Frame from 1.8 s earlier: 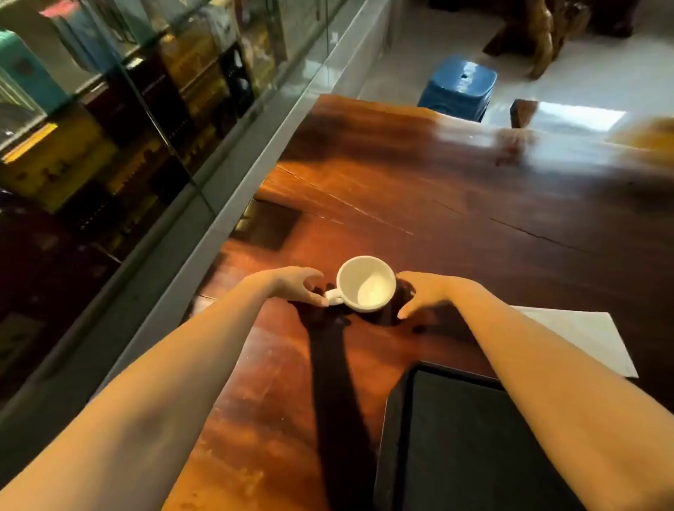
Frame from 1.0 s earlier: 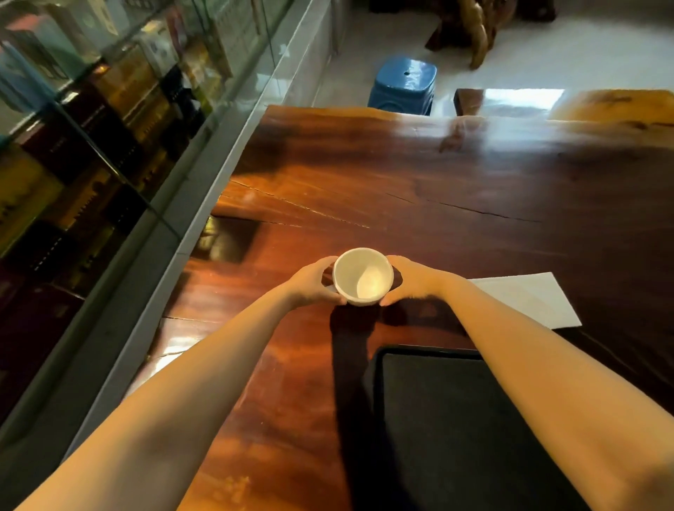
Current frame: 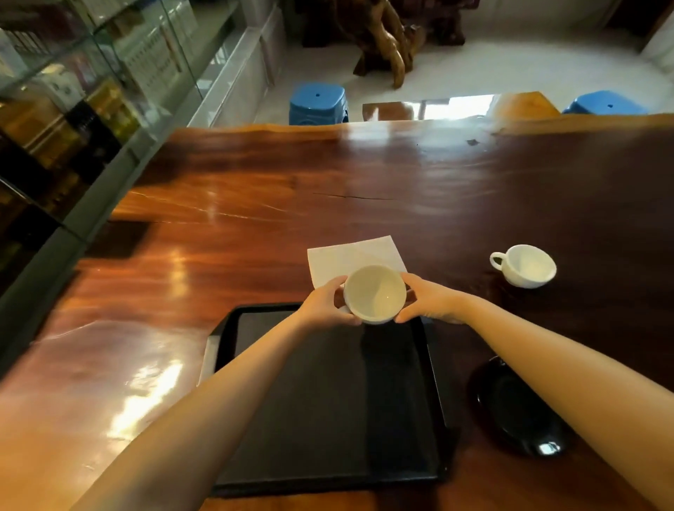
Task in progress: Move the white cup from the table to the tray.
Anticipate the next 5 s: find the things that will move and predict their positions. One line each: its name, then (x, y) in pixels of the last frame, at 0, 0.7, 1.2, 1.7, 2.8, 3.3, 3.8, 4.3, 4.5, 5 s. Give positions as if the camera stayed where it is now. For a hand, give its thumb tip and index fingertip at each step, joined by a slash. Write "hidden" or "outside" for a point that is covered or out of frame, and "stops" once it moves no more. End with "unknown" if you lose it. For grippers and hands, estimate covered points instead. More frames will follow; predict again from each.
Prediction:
large white cup: (375, 294) (379, 323) (387, 320) stops
small white cup: (528, 267) (528, 267) (528, 267) (528, 267) (528, 267) (528, 263) (524, 257) (495, 235) (466, 224) (342, 226)
left hand: (363, 319)/(356, 279) (371, 350)/(357, 312) (379, 348)/(365, 307) (363, 338)/(346, 298) (492, 286)/(483, 271) (505, 277)/(498, 244) (507, 276)/(505, 245) (481, 259)/(477, 226) (455, 250)/(450, 214) (335, 254)/(332, 215)
right hand: (393, 322)/(380, 281) (403, 350)/(385, 307) (410, 346)/(399, 309) (430, 334)/(431, 307) (568, 313)/(558, 299) (532, 289)/(527, 261) (531, 282)/(523, 248) (503, 259)/(493, 226) (477, 249)/(465, 212) (355, 253)/(347, 214)

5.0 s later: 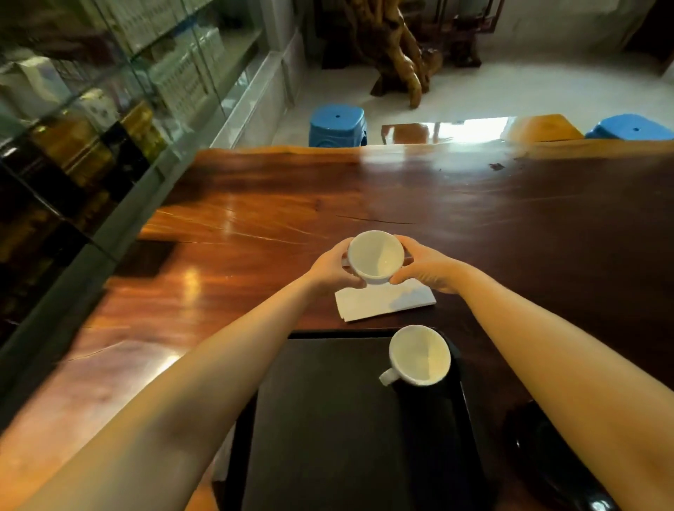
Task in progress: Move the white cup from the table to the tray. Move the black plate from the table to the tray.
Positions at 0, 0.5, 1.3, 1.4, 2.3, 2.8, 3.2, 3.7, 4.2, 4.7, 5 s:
small white cup: (376, 257) (306, 331) (294, 348) stops
black plate: (558, 464) (558, 464) (558, 464) (558, 464) (558, 464) (558, 464) (568, 452) (550, 437) (542, 385) (447, 341) (365, 365)
left hand: (367, 285)/(364, 244) (304, 358)/(295, 317) (277, 373)/(274, 328) (274, 363)/(271, 322) (433, 337)/(423, 328) (568, 427)/(545, 408) (541, 462)/(518, 459) (525, 460)/(507, 427) (532, 419)/(506, 394) (422, 382)/(412, 363) (325, 411)/(326, 396)
right hand: (389, 284)/(380, 244) (320, 355)/(310, 315) (312, 370)/(312, 333) (319, 365)/(321, 329) (485, 366)/(482, 347) (652, 457)/(633, 433) (638, 485)/(616, 448) (622, 455)/(597, 417) (615, 404)/(593, 365) (511, 351)/(494, 317) (419, 376)/(404, 338)

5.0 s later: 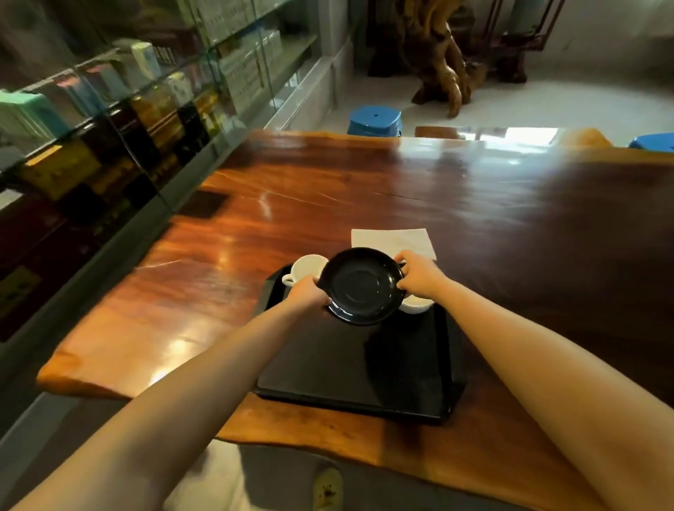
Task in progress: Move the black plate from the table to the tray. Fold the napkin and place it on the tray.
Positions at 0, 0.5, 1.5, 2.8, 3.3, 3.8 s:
black plate: (361, 286) (309, 335) (301, 347) stops
left hand: (326, 304)/(328, 294) (271, 352)/(273, 341) (304, 280)/(305, 286) (372, 241)/(367, 228) (401, 242)/(398, 226) (373, 241)/(370, 226)
right hand: (401, 288)/(393, 263) (337, 331)/(336, 311) (357, 293)/(359, 294) (386, 241)/(386, 227) (411, 238)/(413, 224) (412, 240)/(422, 238)

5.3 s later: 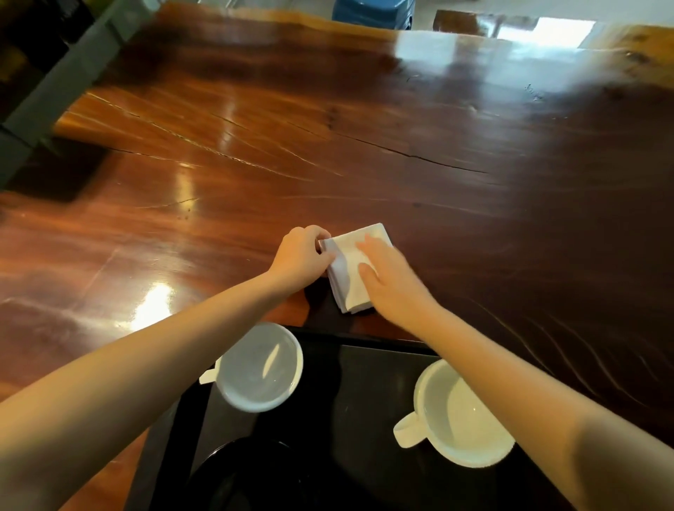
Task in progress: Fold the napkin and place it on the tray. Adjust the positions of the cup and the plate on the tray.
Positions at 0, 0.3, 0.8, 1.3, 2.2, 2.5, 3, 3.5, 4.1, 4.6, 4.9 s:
large white cup: (461, 417) (461, 417) (461, 417) (461, 417) (461, 417) (461, 417) (461, 417) (461, 417) (461, 417) (462, 404) (448, 406)
white napkin: (355, 267) (352, 266) (361, 265) (357, 262) (420, 238) (445, 242) (503, 466) outside outside stops
left hand: (330, 246)/(328, 234) (356, 252)/(340, 216) (354, 277)/(343, 222) (370, 234)/(354, 228) (383, 206)/(381, 223) (406, 200)/(397, 208) (438, 400)/(439, 400) outside/(386, 507) outside/(361, 497) (428, 428)/(417, 370) (391, 408)/(412, 361)
right hand: (357, 260)/(357, 233) (342, 279)/(345, 227) (367, 296)/(380, 229) (369, 290)/(381, 224) (461, 208)/(450, 231) (496, 206)/(483, 227) (604, 432)/(546, 416) outside/(473, 506) outside (465, 457)/(496, 382) (430, 457)/(490, 393)

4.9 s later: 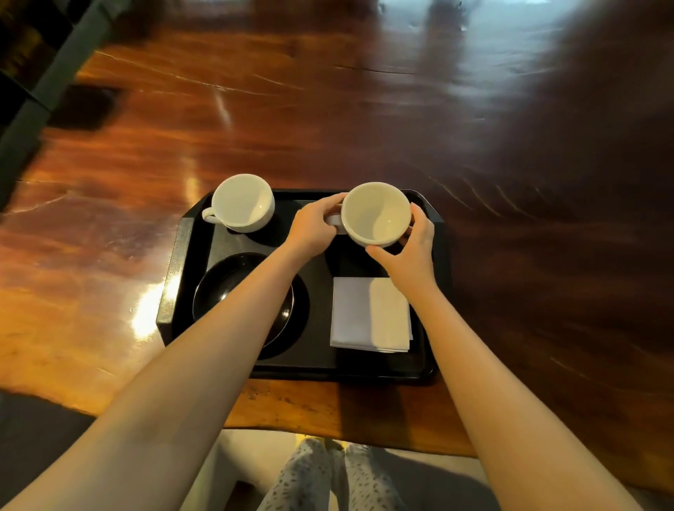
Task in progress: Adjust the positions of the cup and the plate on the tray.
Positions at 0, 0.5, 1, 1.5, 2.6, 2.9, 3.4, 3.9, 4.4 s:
small white cup: (242, 203) (242, 203) (242, 203) (242, 203) (242, 203) (242, 203) (256, 208) stops
black plate: (234, 293) (234, 293) (234, 293) (234, 293) (255, 301) stops
white napkin: (371, 314) (370, 312) (364, 305) (363, 301) (357, 298) (357, 298) (357, 298) (347, 299) (353, 304)
left hand: (338, 226)/(352, 194) (339, 318)/(321, 274) (339, 321)/(319, 280) (339, 315)/(319, 271) (211, 281)/(226, 249) (199, 234)/(204, 192) (222, 233)/(238, 200) (211, 300)/(204, 255) (217, 330)/(202, 285)
right hand: (364, 247)/(405, 204) (409, 300)/(412, 276) (389, 308)/(404, 278) (385, 316)/(406, 282) (294, 291)/(307, 265) (258, 240)/(287, 203) (250, 237)/(281, 204) (336, 300)/(360, 267) (334, 317)/(354, 282)

